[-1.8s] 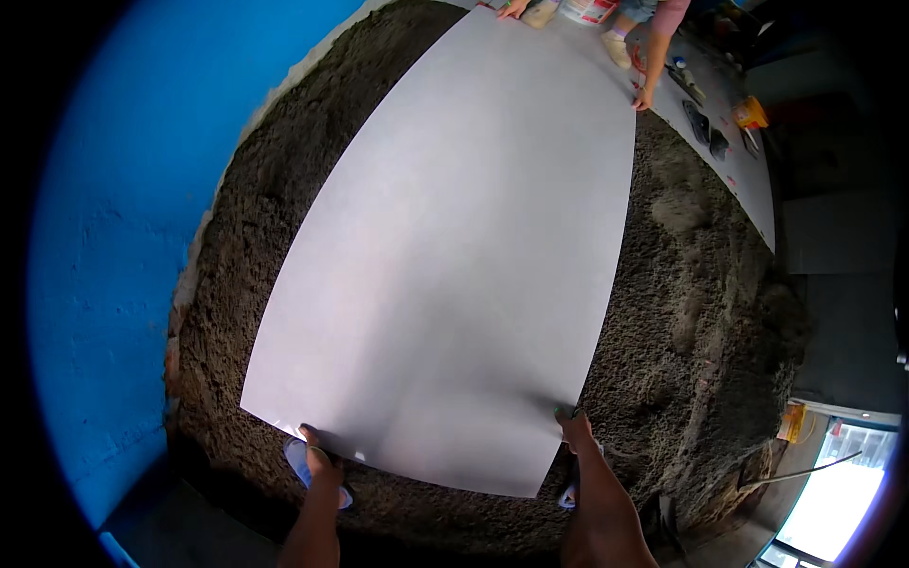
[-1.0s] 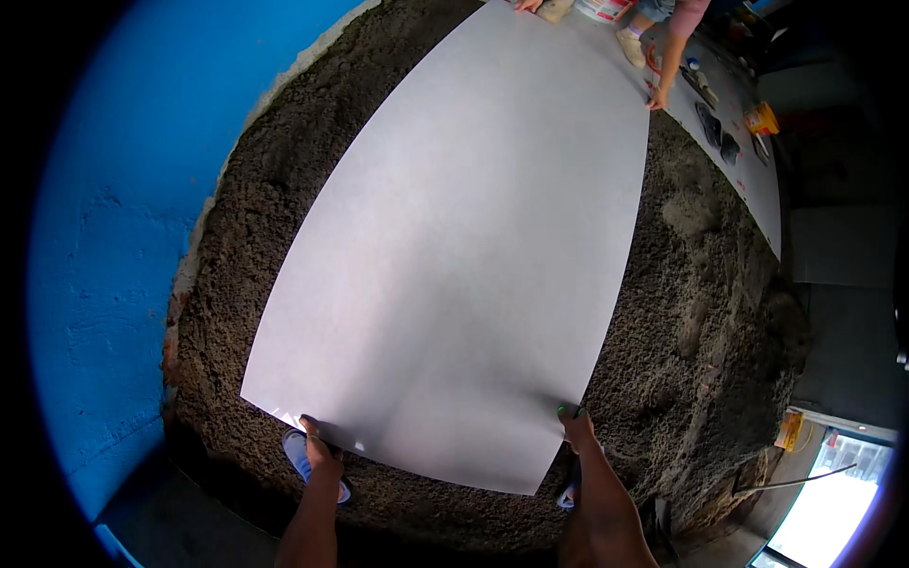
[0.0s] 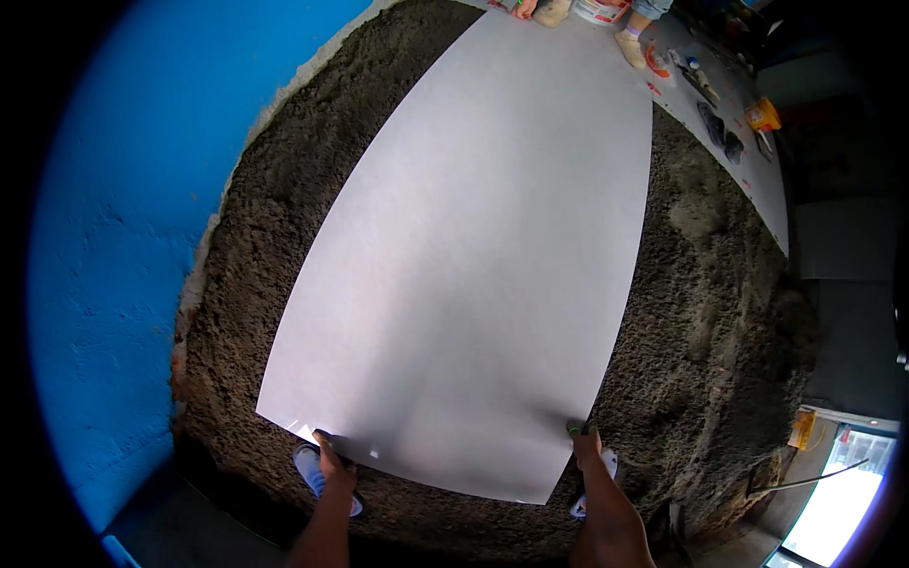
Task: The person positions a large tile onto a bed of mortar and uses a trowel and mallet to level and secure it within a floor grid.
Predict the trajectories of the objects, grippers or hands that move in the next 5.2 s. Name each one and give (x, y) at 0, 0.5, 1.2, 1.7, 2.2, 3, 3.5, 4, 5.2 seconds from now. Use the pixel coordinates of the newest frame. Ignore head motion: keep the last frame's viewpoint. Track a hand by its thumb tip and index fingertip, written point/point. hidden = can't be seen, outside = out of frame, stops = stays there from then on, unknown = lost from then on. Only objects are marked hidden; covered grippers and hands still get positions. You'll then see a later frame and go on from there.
large white tile: (472, 253) (481, 248) (473, 247) (476, 239) (487, 239) (474, 256) (461, 282) (479, 280) (484, 196)
left hand: (312, 433)/(335, 438) (320, 431)/(345, 431) (307, 422)/(326, 430) (305, 423)/(323, 428) (310, 420)/(332, 422) (316, 420)/(334, 420) (342, 414)/(345, 432) (344, 401)/(352, 422) outside
right hand: (569, 429)/(583, 427) (556, 470)/(565, 475) (548, 472)/(548, 482) (553, 467)/(548, 480) (550, 467)/(550, 479) (546, 467)/(546, 476) (555, 454)/(549, 463) (562, 456)/(562, 464) outside

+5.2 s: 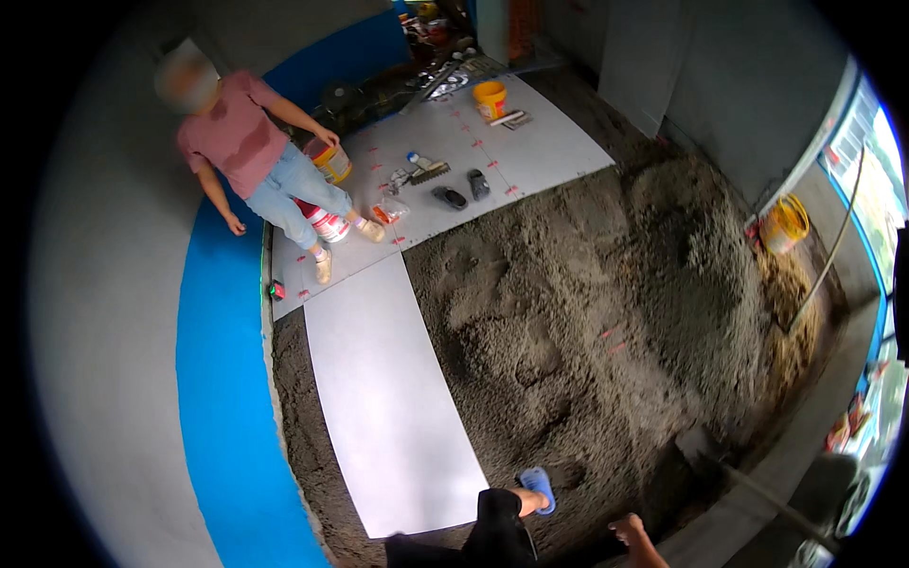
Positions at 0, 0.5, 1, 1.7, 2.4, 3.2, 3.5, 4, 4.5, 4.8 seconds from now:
left hand: (391, 553)/(390, 554) (446, 470)/(446, 469) (443, 344)/(447, 354) (396, 327)/(401, 334) (413, 241)/(420, 250) (449, 269)/(461, 276) (430, 305)/(441, 313) (417, 287)/(426, 293) (416, 242)/(423, 250) (413, 222)/(418, 227)
right hand: (627, 541)/(613, 536) (699, 442)/(704, 441) (596, 184)/(598, 189) (576, 184)/(574, 189) (437, 129)/(439, 126) (411, 126)/(413, 123) (429, 143)/(435, 143) (445, 152)/(455, 149) (439, 137)/(446, 133) (451, 161)/(457, 159)

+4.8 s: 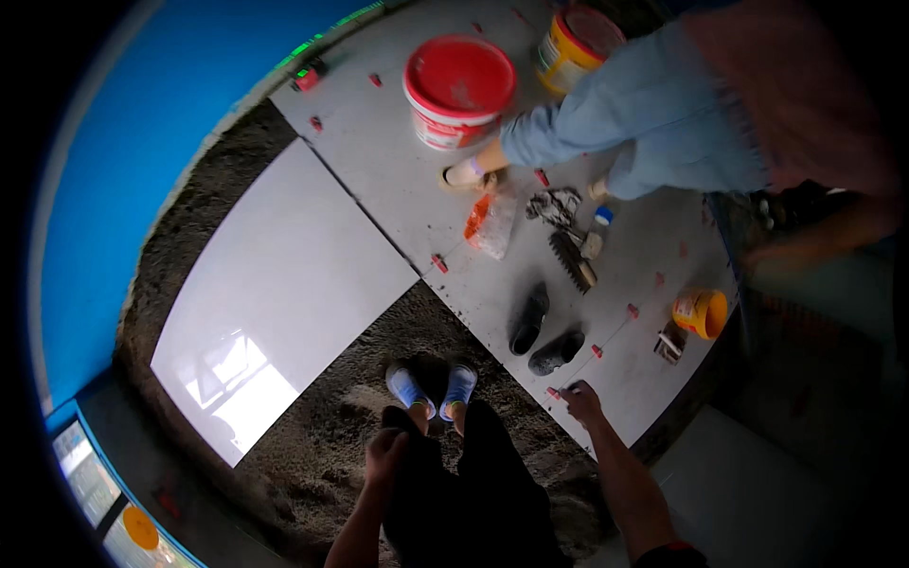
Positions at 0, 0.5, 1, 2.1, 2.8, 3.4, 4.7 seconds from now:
dirty gray-white rag: (554, 207) (554, 207) (554, 207) (554, 207) (558, 200) (588, 303) (570, 338)
left hand: (399, 432)/(399, 431) (363, 367)/(360, 363) (322, 298)/(326, 292) (336, 359)/(336, 362) (357, 330)/(353, 328) (589, 313)/(593, 316) (593, 311)/(587, 310)
right hand: (560, 389)/(566, 390) (532, 322)/(527, 329) (525, 297)/(525, 304) (553, 264)/(560, 261) (571, 214)/(575, 214) (596, 326)/(601, 318) (584, 355)/(601, 348)

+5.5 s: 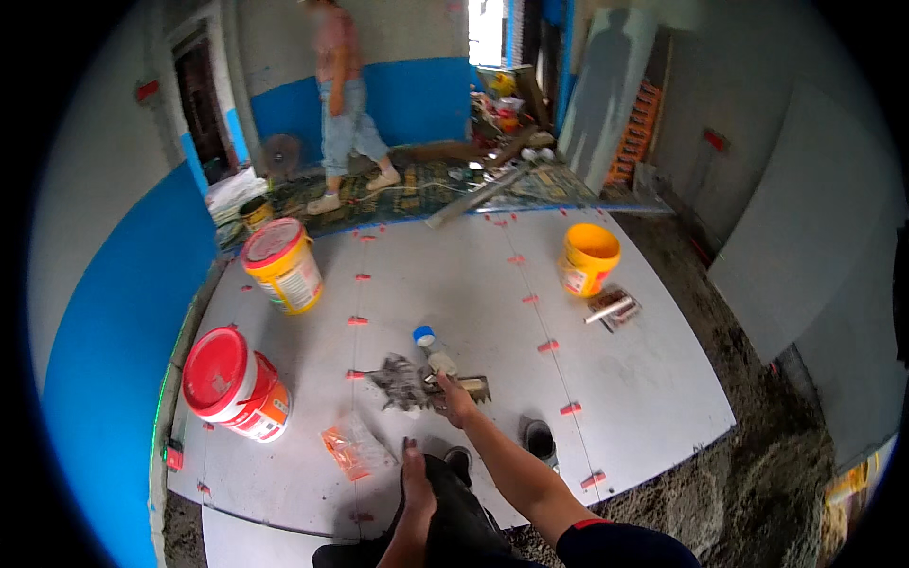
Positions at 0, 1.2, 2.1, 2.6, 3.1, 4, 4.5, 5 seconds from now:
flat rubber tile beater with white handle: (614, 308) (614, 308) (601, 334) hidden hidden outside outside outside
dirty gray-white rag: (399, 381) (385, 409) stops
left hand: (402, 455)/(400, 440) (246, 557)/outside outside outside outside outside outside outside
right hand: (437, 377)/(433, 379) (576, 335)/(591, 326) (613, 374)/(631, 372) (550, 349)/(557, 354) (465, 401)/(471, 411) outside outside outside

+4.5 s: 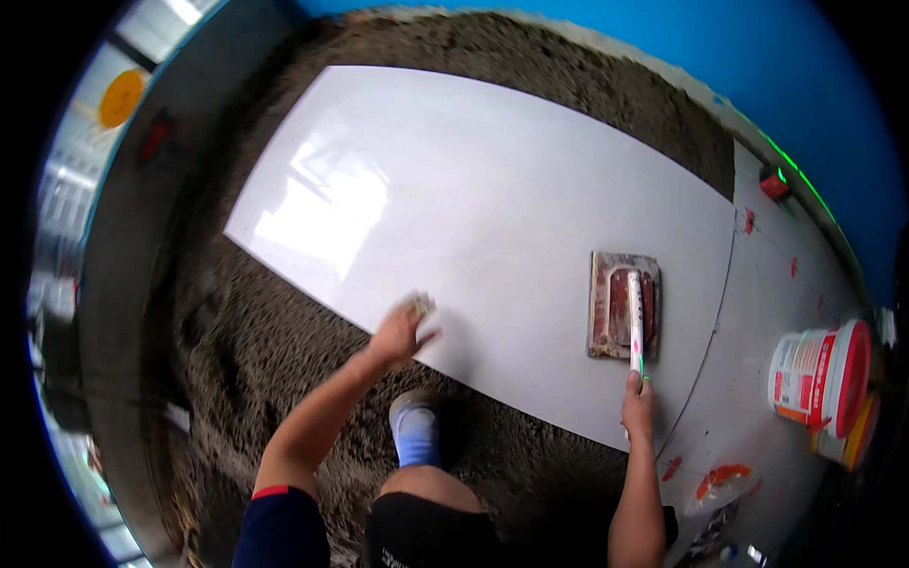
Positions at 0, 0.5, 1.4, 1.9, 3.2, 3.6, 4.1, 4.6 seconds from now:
flat rubber tile beater with white handle: (625, 307) (641, 243) (645, 205) (586, 250) (586, 250) (587, 252) (683, 154) (694, 165)
left hand: (438, 335)/(431, 306) (512, 457)/(549, 445) (496, 270)/(496, 240) (494, 270)/(495, 241) (491, 265)/(491, 236) (495, 276)/(499, 242) (510, 270)/(504, 232) unknown
right hand: (633, 371)/(631, 387) (645, 302)/(635, 330) (615, 269)/(600, 294) (593, 290)/(589, 303) (539, 411)/(560, 390) (557, 322)/(552, 326) (692, 214)/(679, 238) (711, 193)/(698, 220)

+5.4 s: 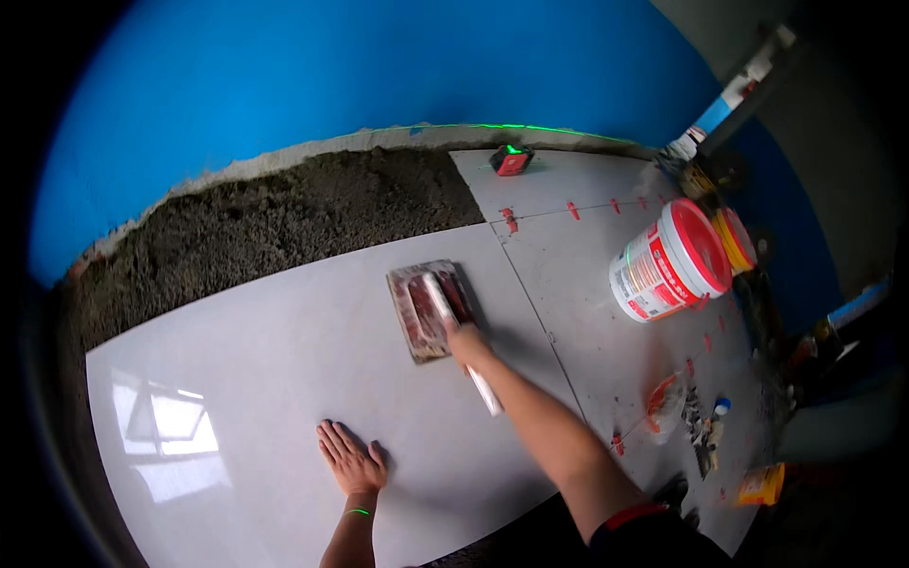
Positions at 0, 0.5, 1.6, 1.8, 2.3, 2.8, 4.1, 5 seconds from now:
flat rubber tile beater with white handle: (432, 311) (442, 347) (476, 393) (497, 385) (470, 408) (321, 312) (175, 427) (116, 402)
left hand: (374, 446)/(337, 425) (370, 446)/(333, 426) (348, 433)/(317, 415) (347, 436)/(318, 418) (330, 461)/(297, 441) (226, 536)/(213, 554) (194, 527)/(199, 556) (191, 515)/(192, 543)
right hand: (451, 318)/(460, 346) (457, 361)/(465, 388) (493, 421)/(490, 447) (536, 473)/(528, 481) (482, 444)/(481, 447) (403, 406)/(419, 422) (166, 430)/(192, 435) (111, 415)/(128, 418)

